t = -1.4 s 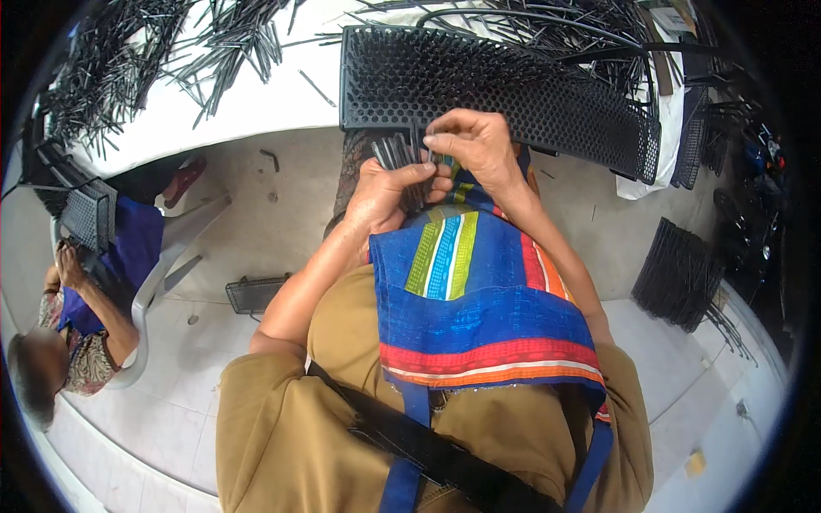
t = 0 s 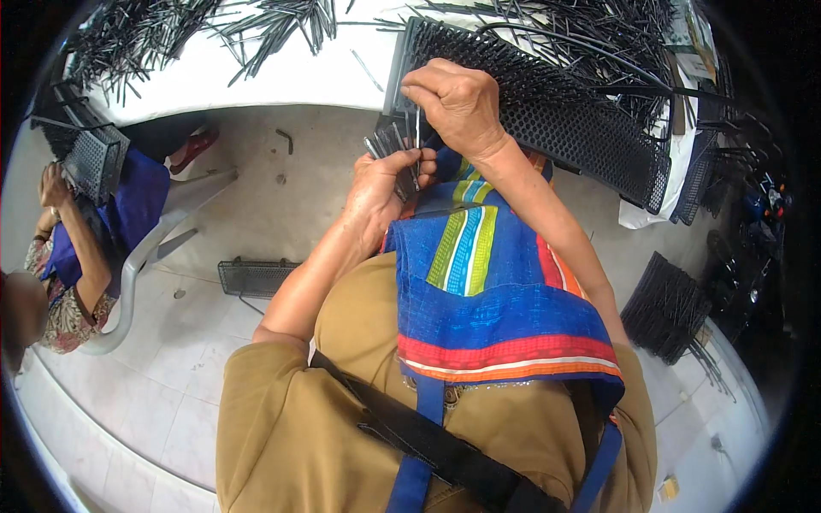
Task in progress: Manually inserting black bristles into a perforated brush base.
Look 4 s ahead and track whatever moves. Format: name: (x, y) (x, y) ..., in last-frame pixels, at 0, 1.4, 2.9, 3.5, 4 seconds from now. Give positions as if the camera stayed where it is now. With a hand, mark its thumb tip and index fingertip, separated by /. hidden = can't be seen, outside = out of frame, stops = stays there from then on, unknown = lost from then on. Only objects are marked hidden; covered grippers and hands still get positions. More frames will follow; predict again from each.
bundle of black bristles: (398, 151) (403, 143) (409, 143) (418, 150) (415, 159)
left hand: (417, 150)/(418, 146) (421, 148)/(421, 140) (427, 146)/(430, 140) (442, 159)/(450, 148) (437, 169)/(445, 165)
right hand: (411, 85)/(412, 81) (438, 104)/(439, 94) (455, 90)/(456, 81) (443, 138)/(444, 138) (484, 101)/(485, 95)

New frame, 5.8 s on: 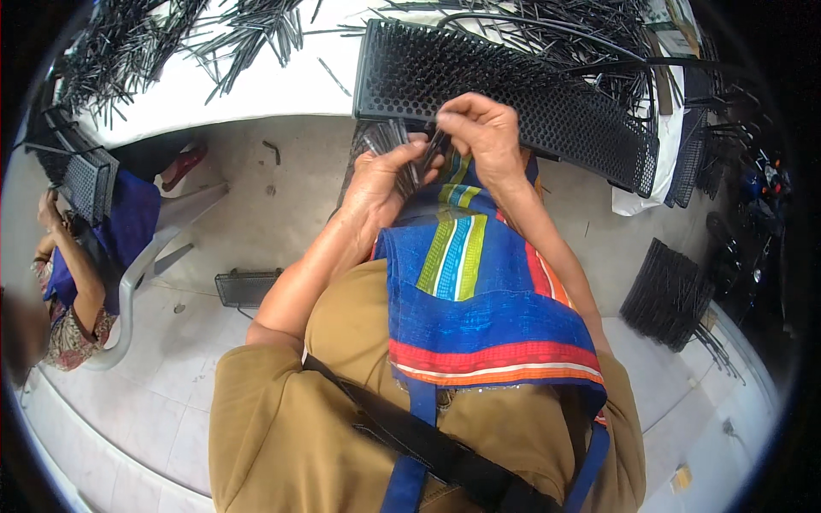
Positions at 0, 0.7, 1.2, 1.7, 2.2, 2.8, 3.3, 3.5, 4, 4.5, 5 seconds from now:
bundle of black bristles: (395, 147) (409, 146) (410, 149) (412, 148) (425, 151) (413, 149) (411, 148) (413, 148) (372, 152) (364, 148) (365, 144)
left hand: (420, 147)/(422, 140) (423, 150)/(427, 143) (427, 152)/(429, 144) (426, 152)/(430, 142) (443, 159)/(450, 146) (424, 160)/(430, 147) (426, 156)/(427, 143) (428, 157)/(429, 144) (386, 151)/(394, 144) (375, 154)/(380, 147) (376, 151)/(379, 145)
right hand: (440, 117)/(438, 113) (457, 87)/(461, 81) (452, 97)/(455, 90) (439, 99)/(443, 92) (449, 129)/(449, 129) (468, 97)/(472, 92) (459, 100)/(459, 95) (458, 107)/(461, 102) (425, 95)/(424, 93) (386, 88)/(387, 78) (373, 89)/(373, 84)

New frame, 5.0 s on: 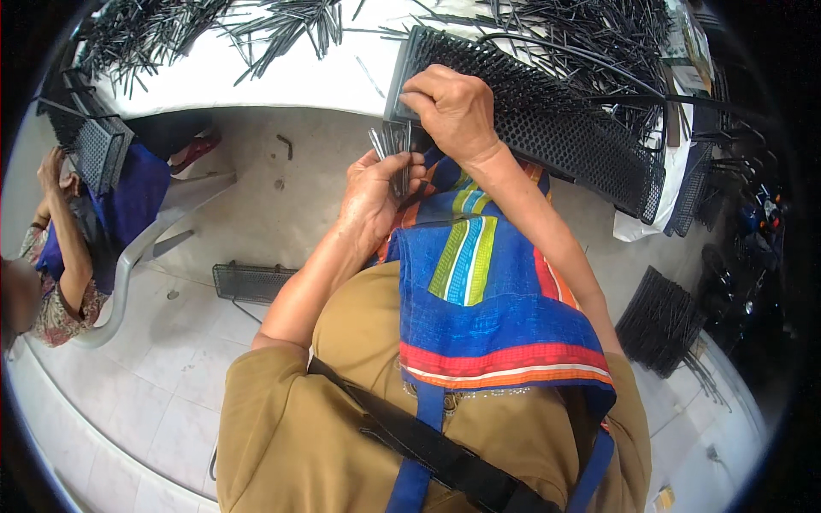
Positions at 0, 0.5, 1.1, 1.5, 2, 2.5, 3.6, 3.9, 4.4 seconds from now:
bundle of black bristles: (395, 147) (405, 147) (403, 152) (405, 158) (390, 146) (405, 153) (412, 153) (417, 166) (426, 167)
left hand: (406, 156)/(409, 150) (413, 150)/(422, 144) (417, 154)/(420, 146) (425, 159)/(431, 152) (402, 149)/(409, 143) (415, 166)/(422, 152) (427, 156)/(433, 150) (427, 172)/(436, 164) (434, 177)/(441, 167)
right hand: (414, 94)/(414, 90) (424, 107)/(415, 94) (433, 128)/(438, 120) (427, 141)/(429, 144) (464, 103)/(461, 99) (453, 105)/(452, 98) (452, 133)/(451, 131) (466, 101)/(469, 99) (466, 105)/(470, 102)

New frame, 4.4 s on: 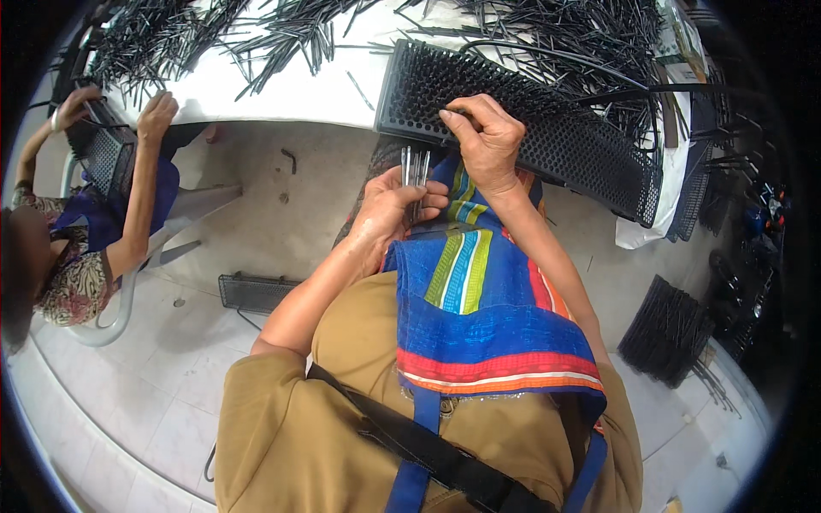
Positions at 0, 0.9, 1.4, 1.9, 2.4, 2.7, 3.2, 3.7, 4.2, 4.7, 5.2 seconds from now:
bundle of black bristles: (414, 176) (429, 171) (419, 167) (430, 166) (430, 164) (448, 167) (429, 160) (446, 172) hidden hidden hidden
left hand: (422, 185)/(429, 175) (441, 176)/(449, 170) (427, 177)/(437, 168) (436, 178)/(450, 172) (435, 176)/(449, 169) (451, 186)/(466, 187) (440, 179)/(452, 180) (453, 188)/(464, 187) (480, 200)/(488, 203) (473, 189)/(478, 187) (465, 181)/(471, 179)
right hand: (447, 112)/(451, 109) (444, 153)/(443, 153) (478, 116)/(479, 114) (457, 126)/(462, 122) (465, 133)/(465, 126) (459, 157)/(459, 158) (487, 120)/(492, 116) (470, 136)/(473, 131) (479, 169)/(476, 164) (504, 116)/(510, 115) (476, 135)/(479, 115)

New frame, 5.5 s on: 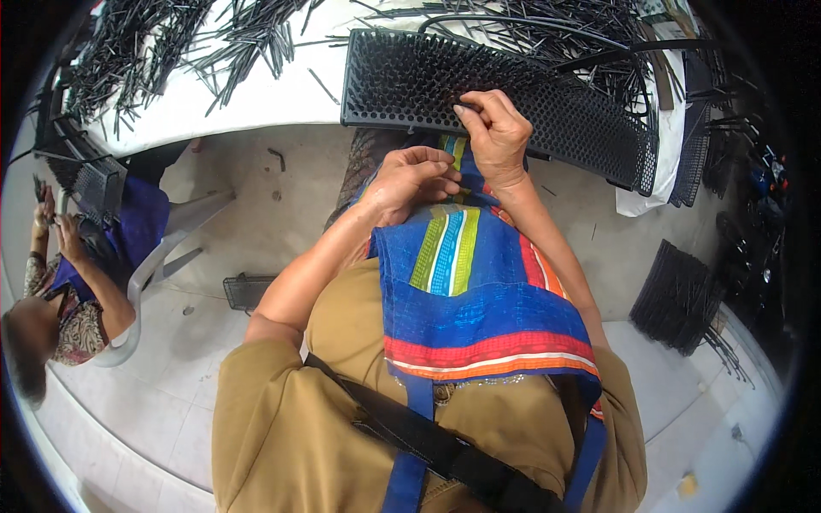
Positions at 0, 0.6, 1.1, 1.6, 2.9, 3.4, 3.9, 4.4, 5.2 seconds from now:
left hand: (445, 166)/(452, 162) (441, 160)/(443, 148) (437, 160)/(443, 156) (431, 158)/(437, 153) (372, 102)/(378, 77) outside outside outside outside
right hand: (462, 109)/(464, 98) (462, 113)/(462, 106) (438, 119)/(436, 112) (449, 108)/(450, 104) (469, 193)/(471, 187) (475, 184)/(471, 179) (481, 182)/(476, 171) (478, 185)/(472, 171) (473, 175)/(469, 162)

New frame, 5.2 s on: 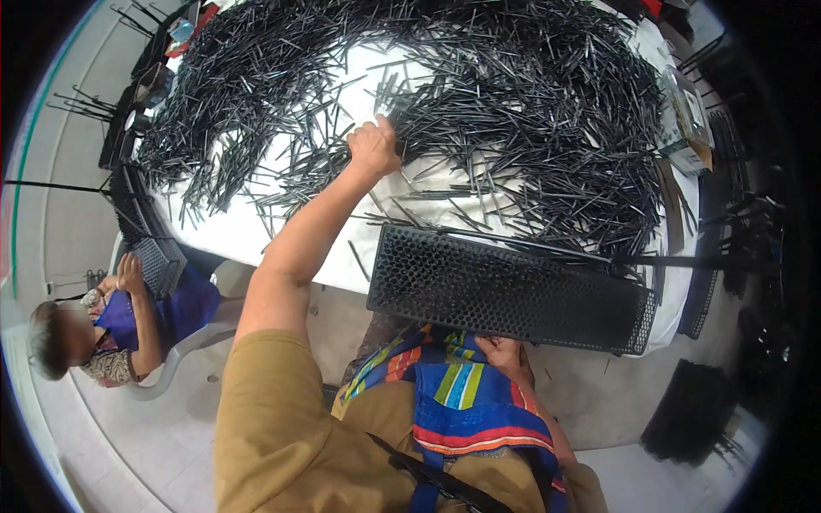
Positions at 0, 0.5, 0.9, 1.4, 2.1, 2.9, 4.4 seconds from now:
handful of black bristles: (390, 128) (396, 140) (411, 122) (570, 75) (579, 96) (560, 97) (344, 191)
left hand: (390, 157)/(376, 128) (392, 162)/(382, 152) (425, 139)/(420, 131) (608, 98)/(595, 80) (613, 132)/(594, 106) (561, 101)/(552, 101) (359, 191)/(352, 195)
right hand: (477, 338)/(475, 326) (478, 347)/(477, 340) (585, 324)/(584, 320) (607, 106)/(570, 108) (561, 107)/(537, 110) (573, 107)/(555, 110) (562, 134)/(559, 135)

